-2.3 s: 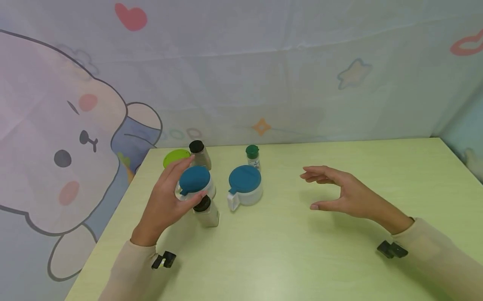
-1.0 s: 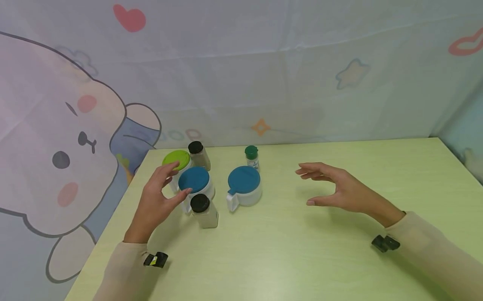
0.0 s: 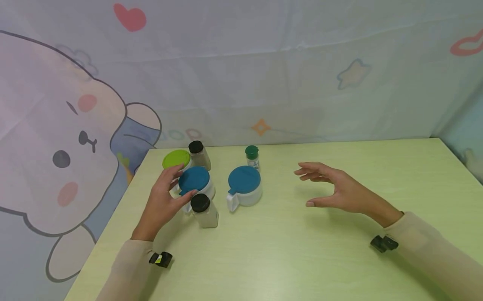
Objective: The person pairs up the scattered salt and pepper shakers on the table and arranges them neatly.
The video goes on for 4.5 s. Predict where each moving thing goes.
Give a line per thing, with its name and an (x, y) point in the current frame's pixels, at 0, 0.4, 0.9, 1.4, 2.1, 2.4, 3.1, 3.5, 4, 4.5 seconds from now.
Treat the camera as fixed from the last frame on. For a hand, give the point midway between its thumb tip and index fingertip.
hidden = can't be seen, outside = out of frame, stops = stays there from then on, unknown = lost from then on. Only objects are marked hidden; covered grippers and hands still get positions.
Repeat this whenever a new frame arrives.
left hand: (192, 177) (192, 177) (193, 176) (195, 176) (198, 174) stops
right hand: (299, 182) (298, 182) (297, 182) (297, 182) (295, 180) (295, 180) (289, 178) (285, 174) (280, 169) (274, 163)

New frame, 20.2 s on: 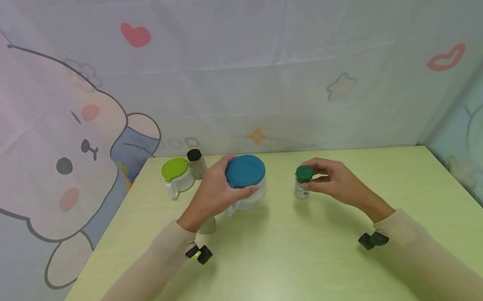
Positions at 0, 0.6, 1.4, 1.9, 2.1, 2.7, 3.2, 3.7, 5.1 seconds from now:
white seasoning pot with blue lid: (246, 180) (259, 186) (272, 196) (279, 200) (282, 201) (293, 206) (302, 208) (309, 209) (327, 205)
small shaker with green cap: (303, 181) (314, 185) (325, 190) (331, 193) (334, 194) (344, 197) (349, 198) (356, 198) (369, 197)
left hand: (246, 170) (258, 177) (270, 186) (277, 189) (280, 190) (290, 195) (298, 197) (304, 198) (322, 195)
right hand: (296, 177) (306, 181) (317, 185) (324, 188) (326, 189) (335, 192) (340, 192) (346, 192) (359, 191)

